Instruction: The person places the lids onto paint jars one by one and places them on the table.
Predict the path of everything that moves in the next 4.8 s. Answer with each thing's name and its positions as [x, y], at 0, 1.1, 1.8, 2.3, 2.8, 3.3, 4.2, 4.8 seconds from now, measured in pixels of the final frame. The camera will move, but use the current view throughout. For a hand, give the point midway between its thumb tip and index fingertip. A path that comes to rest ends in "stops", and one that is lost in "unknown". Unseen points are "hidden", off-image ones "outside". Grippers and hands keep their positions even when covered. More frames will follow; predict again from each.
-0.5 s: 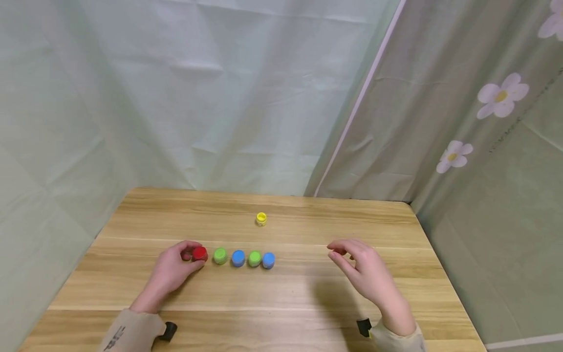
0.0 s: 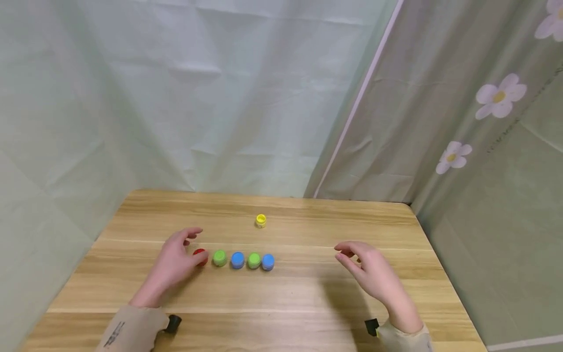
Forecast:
yellow paint jar: [260, 221] [260, 219] [258, 214] [266, 232] [269, 238] [277, 239] [279, 241] [282, 245]
yellow jar lid: hidden [373, 258] [373, 258] [363, 252] [313, 232] [299, 227] [288, 237] [290, 242]
left hand: [197, 241] [249, 222] [252, 218] [260, 236] [263, 241] [269, 244] [272, 243] [275, 244]
right hand: [327, 253] [365, 251] [364, 250] [351, 251] [303, 234] [290, 232] [275, 237] [278, 242]

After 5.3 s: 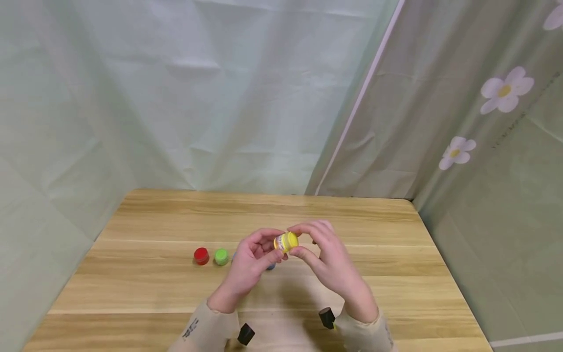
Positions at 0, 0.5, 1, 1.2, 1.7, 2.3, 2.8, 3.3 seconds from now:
yellow paint jar: [283, 243] [283, 243] [285, 246] [286, 247] [285, 245] [284, 248] [285, 244] [230, 231]
yellow jar lid: [292, 241] [292, 240] [295, 244] [295, 245] [296, 245] [293, 242] [294, 239] [236, 225]
left hand: [275, 244] [275, 244] [277, 247] [278, 249] [277, 245] [277, 250] [277, 248] [224, 232]
right hand: [280, 243] [285, 239] [284, 247] [287, 243] [284, 245] [282, 246] [282, 242] [302, 226]

